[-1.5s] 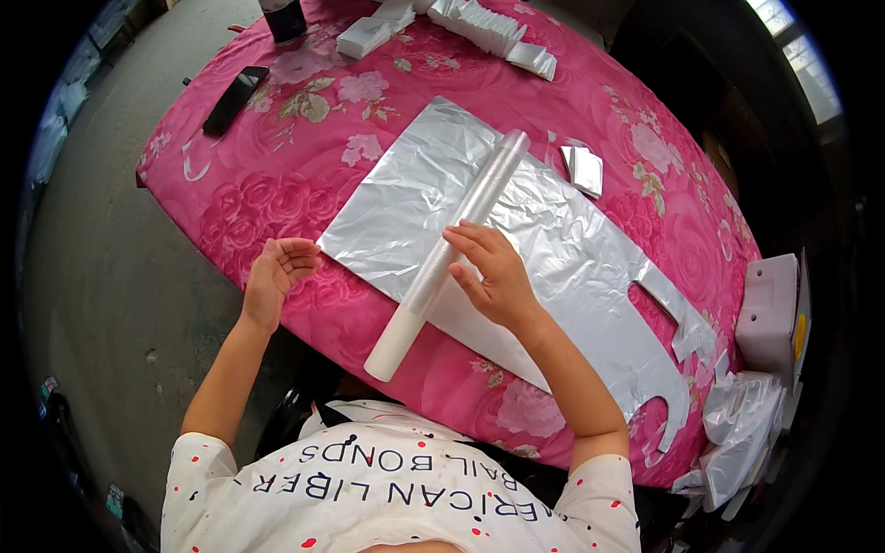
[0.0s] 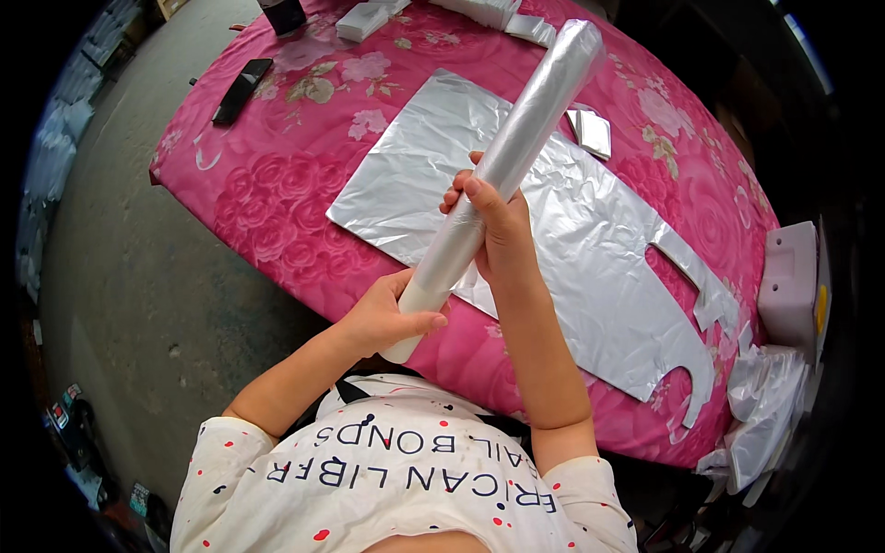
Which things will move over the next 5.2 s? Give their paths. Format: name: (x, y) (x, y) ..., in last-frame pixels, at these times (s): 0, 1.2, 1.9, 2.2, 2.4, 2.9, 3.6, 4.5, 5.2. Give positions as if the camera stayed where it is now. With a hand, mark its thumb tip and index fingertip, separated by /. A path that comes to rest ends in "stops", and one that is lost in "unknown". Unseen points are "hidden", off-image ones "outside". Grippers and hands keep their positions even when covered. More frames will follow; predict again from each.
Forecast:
cream plastic tube: (492, 188) (510, 215) (447, 302) (442, 307) (436, 314) (393, 354) (523, 259) (634, 257) (559, 187)
thin white plastic apron: (509, 163) (530, 192) (481, 281) (476, 287) (473, 292) (575, 275) (547, 253) (535, 265) (521, 272)
left hand: (448, 321)/(448, 292) (467, 321)/(468, 307) (403, 344)/(397, 353) (398, 349)/(395, 357) (399, 362)/(397, 359) (323, 385)/(339, 366) (488, 355)/(522, 302) (498, 373)/(525, 314) (471, 382)/(507, 353)
right hand: (471, 178)/(474, 156) (495, 197)/(502, 186) (584, 214)/(579, 213) (553, 232)/(552, 241) (554, 236)/(555, 243) (654, 238)/(651, 245) (597, 202)/(596, 209) (642, 294)/(655, 265) (577, 220)/(583, 185)

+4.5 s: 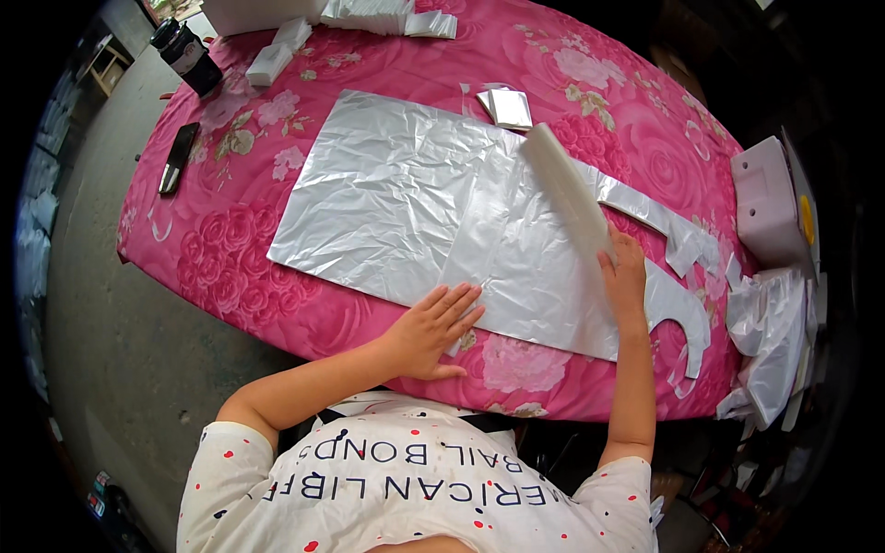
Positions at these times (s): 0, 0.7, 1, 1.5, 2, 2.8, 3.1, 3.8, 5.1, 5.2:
cream plastic tube: (584, 221) (481, 173) stops
thin white plastic apron: (477, 256) (467, 265) (463, 273) (462, 306) (462, 304) (471, 235) (471, 236) (464, 279) (479, 255) (479, 255)
left hand: (467, 372)/(479, 306) (444, 385)/(471, 350) (422, 372)/(437, 357) (434, 346)/(456, 279) (437, 297)/(459, 263) (469, 307)/(463, 244) (452, 282)/(464, 236) (442, 308)/(460, 279) (485, 280)/(476, 220) (488, 282)/(475, 218)
right hand: (602, 256)/(607, 223) (507, 201)/(502, 164) (486, 311)/(459, 286) (472, 304)/(461, 277) (486, 291)/(475, 276) (490, 254)/(499, 245) (495, 258)/(477, 232) (484, 290)/(471, 280) (489, 243)/(492, 263) (488, 244)/(492, 264)

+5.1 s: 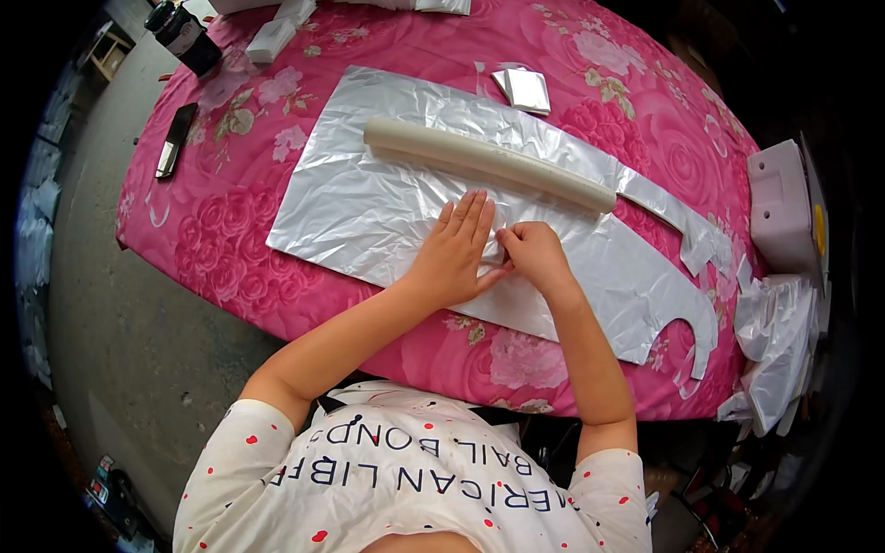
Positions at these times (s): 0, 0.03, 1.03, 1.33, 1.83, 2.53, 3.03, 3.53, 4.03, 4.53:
cream plastic tube: (494, 162) (494, 162) (494, 162) (494, 162) (494, 162) (494, 162) (564, 226) (567, 252) (570, 267) (576, 270)
thin white plastic apron: (491, 245) (491, 245) (467, 237) (351, 331) (371, 338) (547, 93) stops
thin white plastic apron: (445, 194) (445, 194) (445, 194) (445, 194) (445, 194) (445, 194) (445, 194) (445, 194) (534, 222) (560, 231)
left hand: (496, 269)/(488, 207) (499, 271)/(487, 204) (385, 377)/(396, 378) (344, 364)/(357, 365) (349, 347)/(352, 329) (353, 342)/(357, 321) (408, 354)/(429, 339) (561, 313)/(582, 262) (559, 333)/(580, 290) (587, 300)/(582, 285)
right hand: (501, 231)/(503, 252) (500, 232)/(503, 252) (441, 229)/(460, 186) (335, 347)/(338, 293) (389, 336)/(387, 325) (557, 97)/(575, 89) (582, 311)/(605, 290) (554, 330)/(576, 309) (692, 329)/(699, 323) (564, 333)/(575, 322)

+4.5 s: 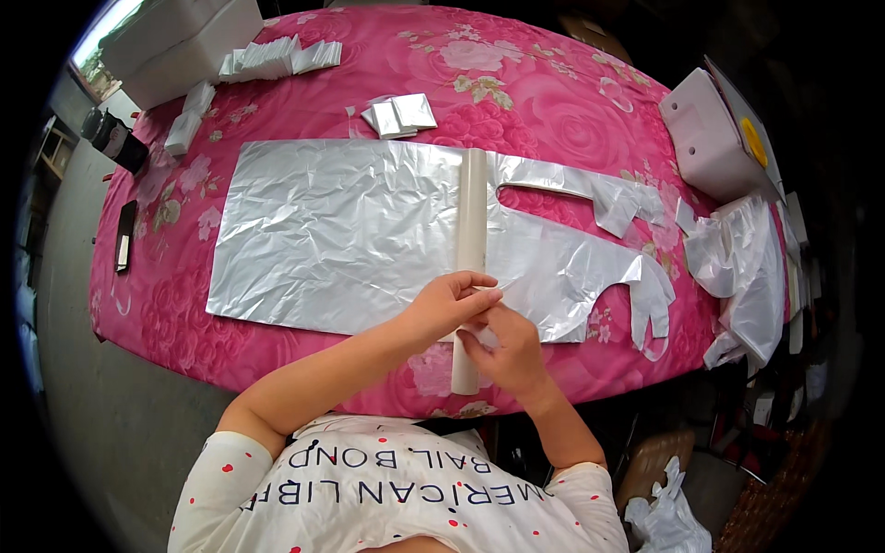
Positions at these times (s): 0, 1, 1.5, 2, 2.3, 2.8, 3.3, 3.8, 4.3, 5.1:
cream plastic tube: (470, 270) (480, 275) (477, 271) (477, 271) (477, 271) (477, 271) (470, 276) (474, 274) (322, 255) (242, 245)
thin white plastic apron: (422, 238) (418, 234) (415, 238) (415, 237) (415, 233) (381, 235) (356, 233) (351, 238) (309, 240) (279, 226)
left hand: (486, 294)/(486, 282) (461, 281)/(463, 241) (459, 292)/(462, 246) (457, 292)/(461, 247) (459, 291)/(462, 246) (466, 291)/(469, 247) (450, 206)/(445, 167) (437, 158)/(457, 178) (240, 217)/(265, 214) (259, 343)/(217, 311)
right hand: (470, 332)/(476, 318) (465, 382)/(486, 377) (492, 215)/(485, 234) (623, 176)/(616, 164) (675, 154)/(663, 132) (280, 230)/(289, 196) (430, 304)/(445, 245) (455, 337)/(478, 276) (297, 381)/(269, 354) (230, 238)/(243, 189)

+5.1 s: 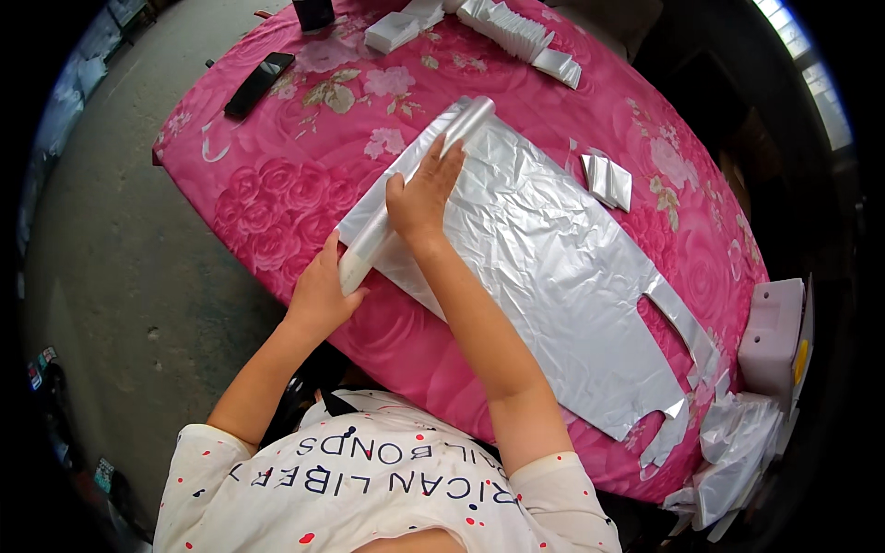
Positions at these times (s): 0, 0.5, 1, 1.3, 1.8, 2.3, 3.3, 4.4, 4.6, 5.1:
cream plastic tube: (411, 191) (511, 218) (502, 282) (451, 340) (435, 347) (371, 372) (530, 306) (565, 277) (581, 257) (583, 258)
thin white plastic apron: (418, 180) (535, 196) (530, 264) (487, 324) (474, 332) (571, 318) (553, 289) (518, 325) (517, 324) (508, 359)
left hand: (368, 295)/(338, 235) (421, 346)/(445, 318) (451, 338)/(452, 326) (400, 385)/(399, 383) (387, 399)/(388, 385) (310, 404)/(327, 388) (472, 402)/(515, 354) (471, 426)/(508, 381) (453, 414)/(486, 390) (464, 395)/(481, 389)
right hand: (399, 174)/(444, 139) (507, 192)/(509, 167) (502, 267)/(512, 251) (585, 260)/(580, 254) (553, 286)/(552, 296) (650, 289)/(645, 297) (601, 247)/(608, 234) (571, 292)/(572, 265) (574, 285)/(578, 256) (523, 367)/(518, 341)

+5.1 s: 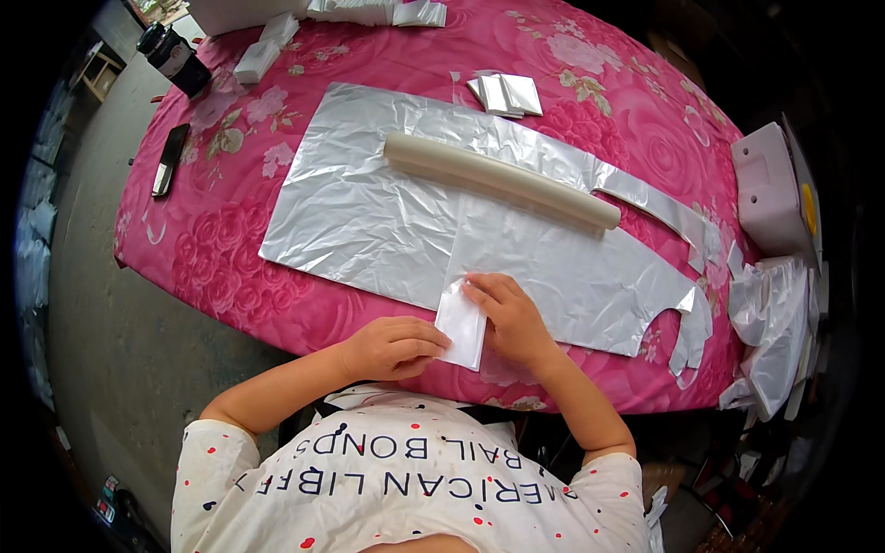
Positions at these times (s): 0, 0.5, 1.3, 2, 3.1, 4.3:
thin white plastic apron: (463, 311) (469, 306) (482, 234) (475, 284) (483, 245) (351, 355)
left hand: (430, 362)/(440, 351) (449, 299)/(463, 266) (463, 292)/(472, 243) (445, 298)/(464, 272) (499, 285)/(474, 211) (350, 379)/(346, 359)
right hand: (487, 314)/(468, 289) (490, 289)/(483, 277) (491, 263)/(488, 233) (493, 287)/(479, 275) (488, 252)/(493, 259) (376, 343)/(373, 334)

